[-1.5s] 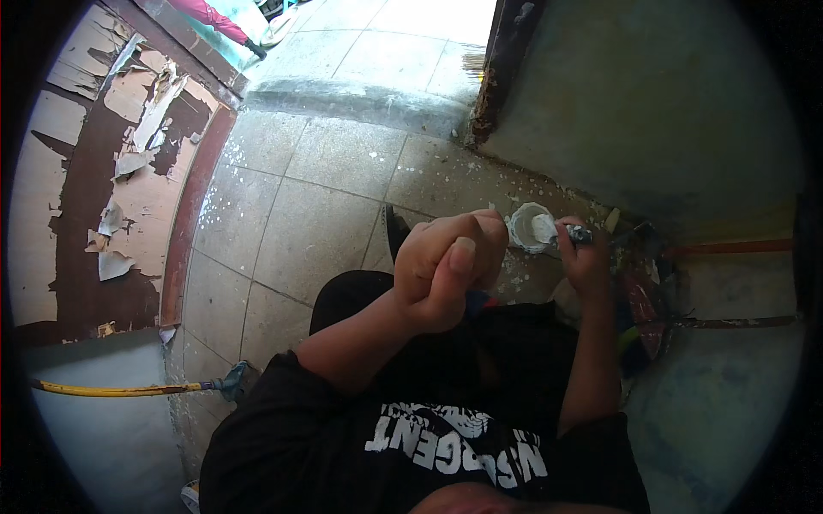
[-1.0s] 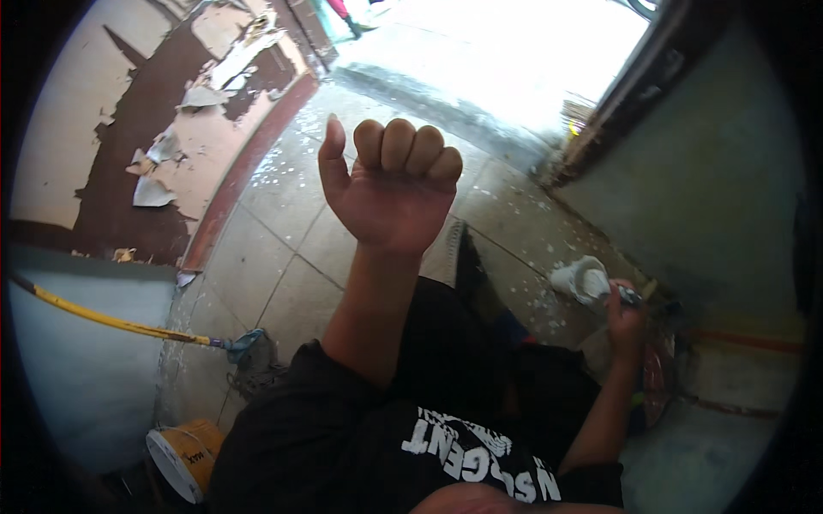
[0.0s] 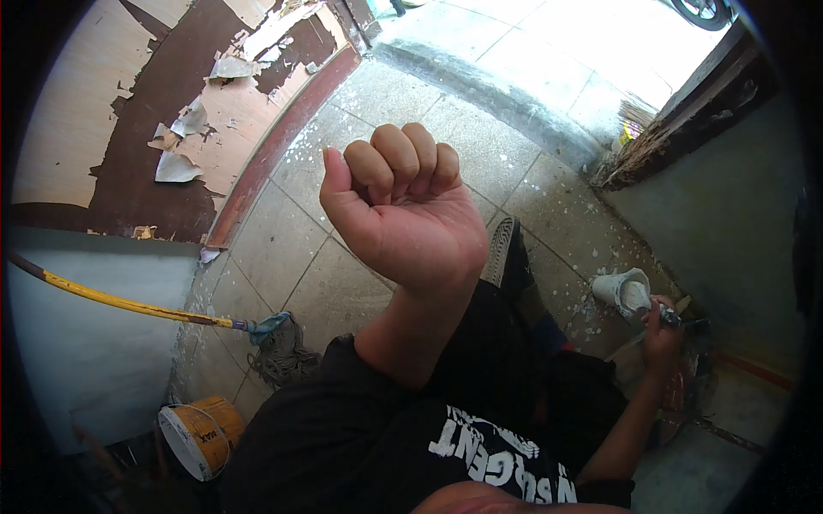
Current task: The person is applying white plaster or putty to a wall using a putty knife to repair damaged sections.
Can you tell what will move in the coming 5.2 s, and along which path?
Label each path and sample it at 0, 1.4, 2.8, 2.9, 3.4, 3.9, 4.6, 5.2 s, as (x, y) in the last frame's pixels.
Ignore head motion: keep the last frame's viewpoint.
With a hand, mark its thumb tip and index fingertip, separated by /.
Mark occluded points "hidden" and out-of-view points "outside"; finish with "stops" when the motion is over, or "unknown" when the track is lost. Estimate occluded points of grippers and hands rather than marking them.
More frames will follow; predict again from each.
paintbrush coated in white: (652, 306) (652, 306) (651, 307) (651, 305) (651, 304) (659, 298) (666, 296) (667, 296)
left hand: (337, 152)/(380, 196) (464, 141)/(489, 200) (528, 199)/(501, 201) (534, 206)/(510, 211) (581, 211)/(574, 197) (574, 208)/(574, 211) (568, 201)/(567, 175) (543, 221)/(535, 215)
right hand: (655, 301)/(653, 298) (654, 301)/(652, 298) (653, 301)/(651, 298) (653, 300)/(650, 299) (655, 299)/(652, 296) (667, 294)/(661, 294) (689, 293)/(674, 292) (695, 300)/(683, 298)

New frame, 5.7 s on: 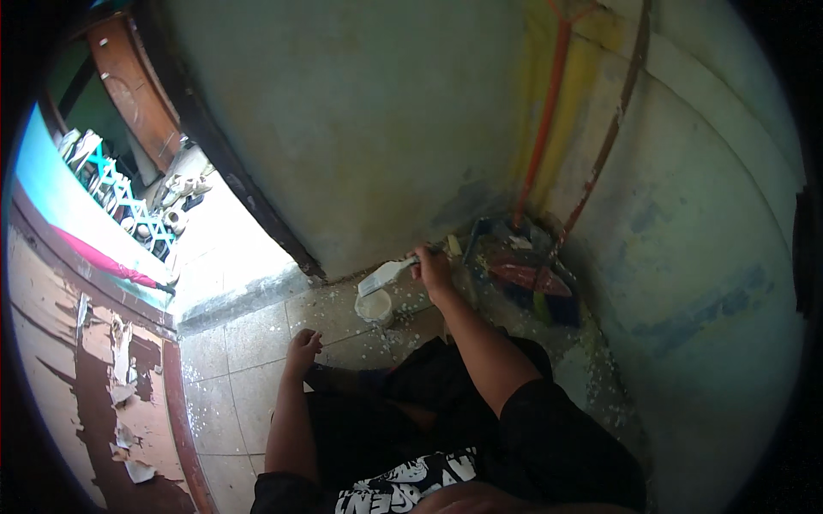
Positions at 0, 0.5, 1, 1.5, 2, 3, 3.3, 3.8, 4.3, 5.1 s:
paintbrush coated in white: (392, 270) (380, 203) (220, 113) (307, 236) (185, 54) (398, 261) (389, 277) (371, 295) (375, 303) (375, 303)
small piece of sandpaper: (453, 243) (453, 243) (453, 243) (453, 243) (453, 243) (453, 243) (453, 243) (453, 243) (454, 241) (439, 253)
left hand: (318, 331)/(317, 335) (330, 327)/(329, 329) (334, 328)/(333, 328) (340, 328)/(339, 331) (347, 336)/(346, 343) (348, 348)/(342, 352) (346, 350)/(341, 354) (341, 352)/(336, 358) (309, 306)/(325, 316) (316, 310)/(328, 323)
right hand: (417, 244)/(412, 255) (416, 207)/(410, 208) (270, 122)/(267, 116) (332, 240)/(333, 233) (227, 51)/(238, 42) (417, 223)/(416, 230) (403, 256)/(403, 260) (375, 298)/(372, 287) (458, 242)/(461, 238) (444, 255)/(447, 245)

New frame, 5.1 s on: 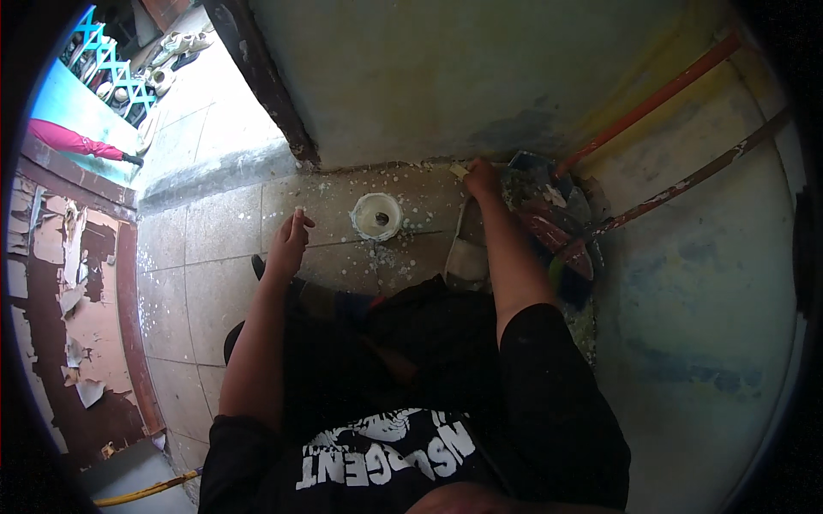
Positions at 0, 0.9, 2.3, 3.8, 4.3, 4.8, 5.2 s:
small piece of sandpaper: (460, 171) (450, 189) (447, 182) (623, 79) (645, 76) (635, 81) (651, 71)
left hand: (300, 208)/(310, 225) (299, 207)/(313, 229) (299, 207)/(311, 230) (293, 213)/(298, 240) stops
right hand: (465, 174)/(471, 165) (448, 187)/(453, 183) (446, 180)/(451, 173) (605, 68)/(622, 74) (619, 64)/(645, 71) (607, 71)/(634, 75) (619, 61)/(646, 64)

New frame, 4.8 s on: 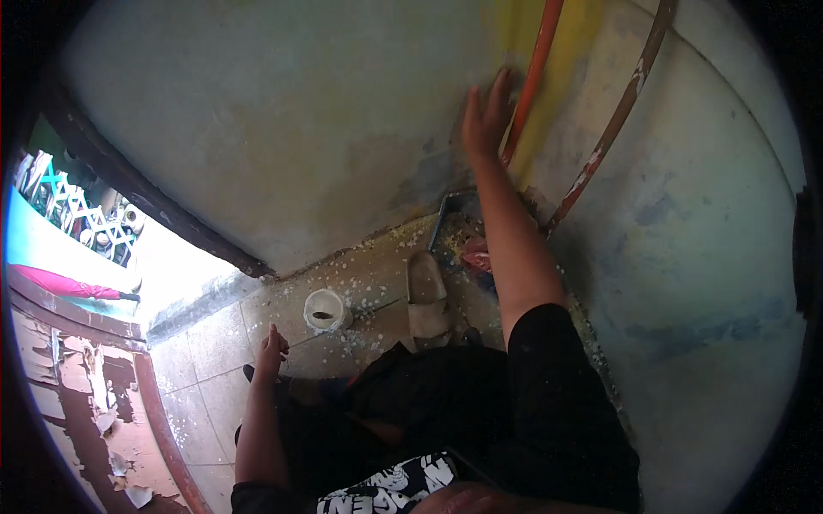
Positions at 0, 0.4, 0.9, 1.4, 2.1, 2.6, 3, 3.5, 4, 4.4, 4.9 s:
small piece of sandpaper: (507, 75) (517, 53) (502, 66) (508, 68) (505, 70) (519, 45) (519, 36) (510, 81) (526, 70) (507, 81) (510, 99)
right hand: (475, 81)/(509, 67) (482, 65)/(513, 48) (466, 67)/(500, 49) (477, 67)/(508, 53) (471, 78)/(503, 59) (488, 47)/(520, 38) (490, 34)/(520, 25) (486, 68)/(517, 58) (504, 64)/(527, 63) (485, 72)/(513, 67) (492, 88)/(511, 87)

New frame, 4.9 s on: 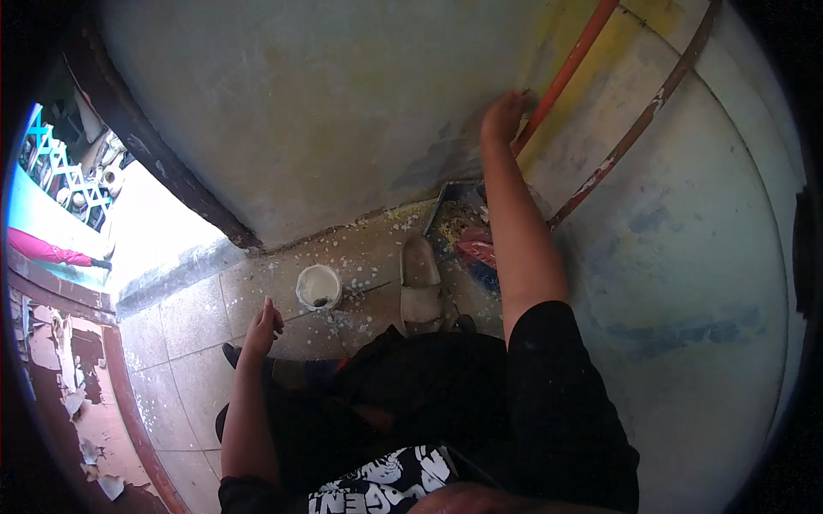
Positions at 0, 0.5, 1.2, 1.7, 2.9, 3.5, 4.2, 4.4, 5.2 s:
small piece of sandpaper: (525, 99) (536, 71) (563, 33) (551, 53) (559, 50) (546, 71) (576, 21) (558, 47) (571, 18)
right hand: (511, 86)/(527, 88) (520, 58)/(541, 61) (533, 31)/(549, 33) (528, 34)/(553, 42) (540, 36)/(557, 40) (518, 59)/(539, 55) (548, 15)/(556, 22) (535, 32)/(553, 34) (550, 7)/(571, 12)

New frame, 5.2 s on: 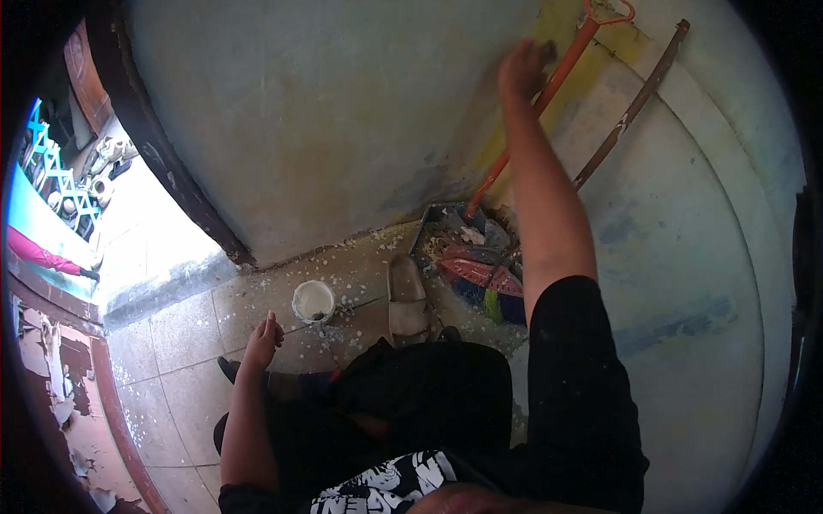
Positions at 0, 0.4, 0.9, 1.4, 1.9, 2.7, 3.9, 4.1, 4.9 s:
small piece of sandpaper: (547, 51) (535, 64) (521, 94) (535, 70) (536, 73) (546, 57) (510, 104) (543, 40) (530, 71)
right hand: (528, 42)/(547, 45) (518, 45)/(532, 47) (510, 71)/(528, 82) (524, 49)/(533, 64) (522, 58)/(529, 72) (529, 48)/(548, 47) (502, 83)/(520, 79) (520, 30)/(532, 34) (516, 56)/(526, 59)

